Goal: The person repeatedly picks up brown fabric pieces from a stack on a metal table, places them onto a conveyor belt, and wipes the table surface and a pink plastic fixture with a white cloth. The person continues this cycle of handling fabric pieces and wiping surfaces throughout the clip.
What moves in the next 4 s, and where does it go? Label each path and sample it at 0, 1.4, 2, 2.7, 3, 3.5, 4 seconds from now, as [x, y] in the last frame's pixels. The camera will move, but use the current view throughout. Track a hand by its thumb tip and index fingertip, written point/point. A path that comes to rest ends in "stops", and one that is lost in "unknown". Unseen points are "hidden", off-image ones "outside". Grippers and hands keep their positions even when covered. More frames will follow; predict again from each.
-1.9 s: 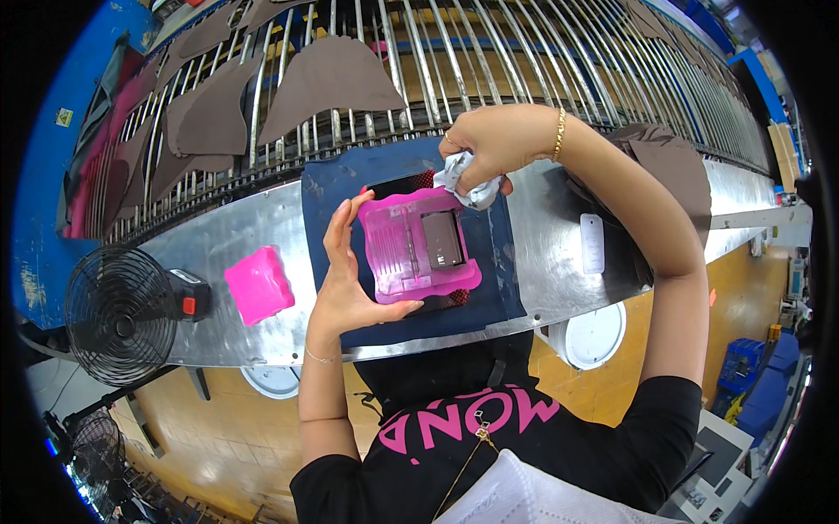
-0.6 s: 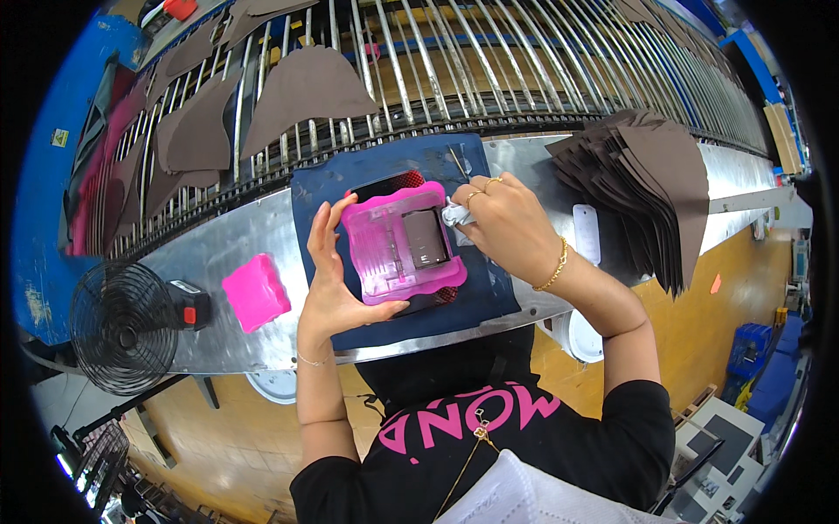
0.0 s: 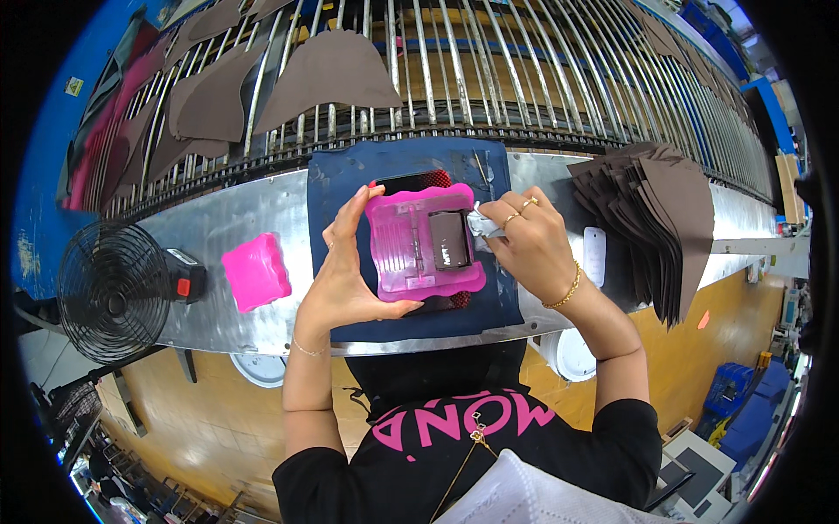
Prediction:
crumpled white cloth: [482, 225] [464, 161] stops
brown fabric piece: [679, 203] [679, 203] [679, 203] [679, 203] [689, 212] [704, 231] [595, 77]
left hand: [414, 307]/[364, 183] [414, 305]/[352, 183] [415, 304]/[350, 183] [416, 316]/[333, 190] [411, 307]/[324, 186] [371, 323]/[261, 196] [361, 213]/[297, 96]
right hand: [491, 233]/[487, 215] [460, 157]/[465, 157] [465, 177]/[471, 129] [689, 272]/[699, 281] [680, 272]/[693, 288] [712, 281]/[710, 282] [733, 178]/[728, 159]

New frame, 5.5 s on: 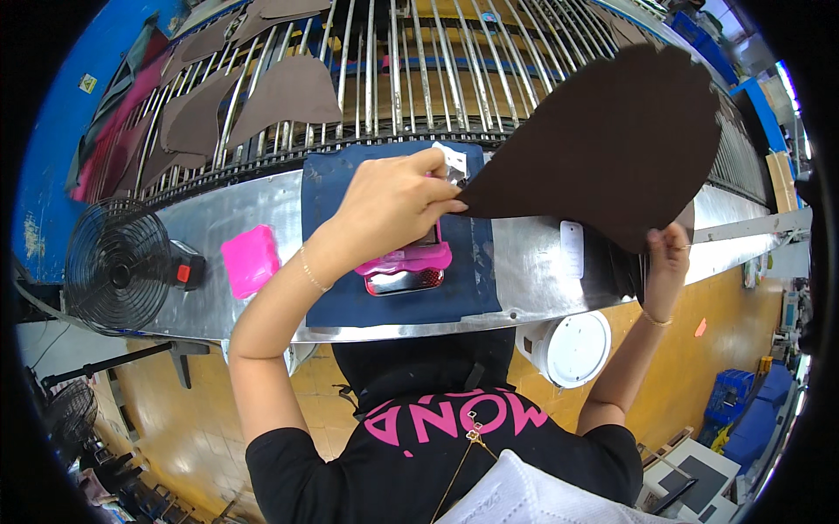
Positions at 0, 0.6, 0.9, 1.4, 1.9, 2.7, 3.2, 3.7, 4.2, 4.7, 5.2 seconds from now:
brown fabric piece: [616, 147] [384, 21] [314, 59] [304, 82] [287, 103] stops
brown fabric piece: hidden [655, 196] [655, 196] [655, 196] [669, 209] [368, 77] [364, 178] [600, 205] [576, 69] [270, 34] [273, 70]
left hand: [454, 203]/[444, 197] [314, 25]/[305, 24] [276, 89]/[264, 91] [267, 100]/[250, 106] [276, 90]/[267, 78] [169, 182]/[174, 164] [261, 213]/[265, 206] [437, 205]/[429, 195] outside [266, 81]/[254, 75] [259, 95]/[253, 105]
right hand: [650, 232]/[654, 217] [676, 149]/[678, 122] [689, 235]/[692, 226] [673, 266]/[684, 279] [686, 269]/[693, 271] [446, 192]/[448, 174] [488, 204]/[481, 194] [645, 232]/[645, 217] [718, 101]/[710, 74] [668, 162]/[668, 143] [667, 220]/[668, 208]

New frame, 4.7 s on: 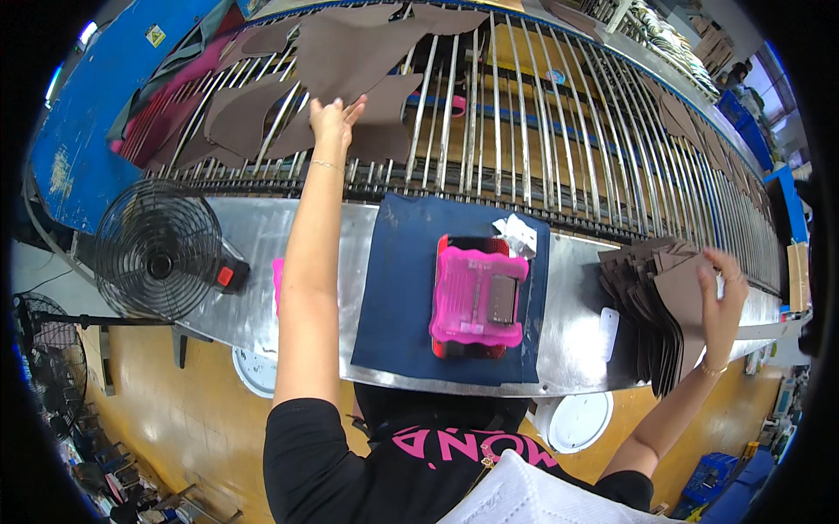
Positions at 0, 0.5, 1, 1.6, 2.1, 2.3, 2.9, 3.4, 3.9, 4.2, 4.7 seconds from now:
brown fabric piece: [354, 52] [346, 89] [405, 128] stops
left hand: [340, 101]/[327, 90] [325, 111]/[315, 119] [437, 269]/[444, 241] [438, 277]/[440, 250] [441, 281]/[445, 253] [440, 281]/[445, 254] [442, 280]/[445, 254] [442, 280]/[445, 254] [451, 340]/[448, 253] [450, 335]/[448, 254] [453, 333]/[446, 254]
right hand: [705, 271]/[709, 254] [692, 317]/[695, 305] [506, 355]/[530, 327] [495, 345]/[514, 326] stops

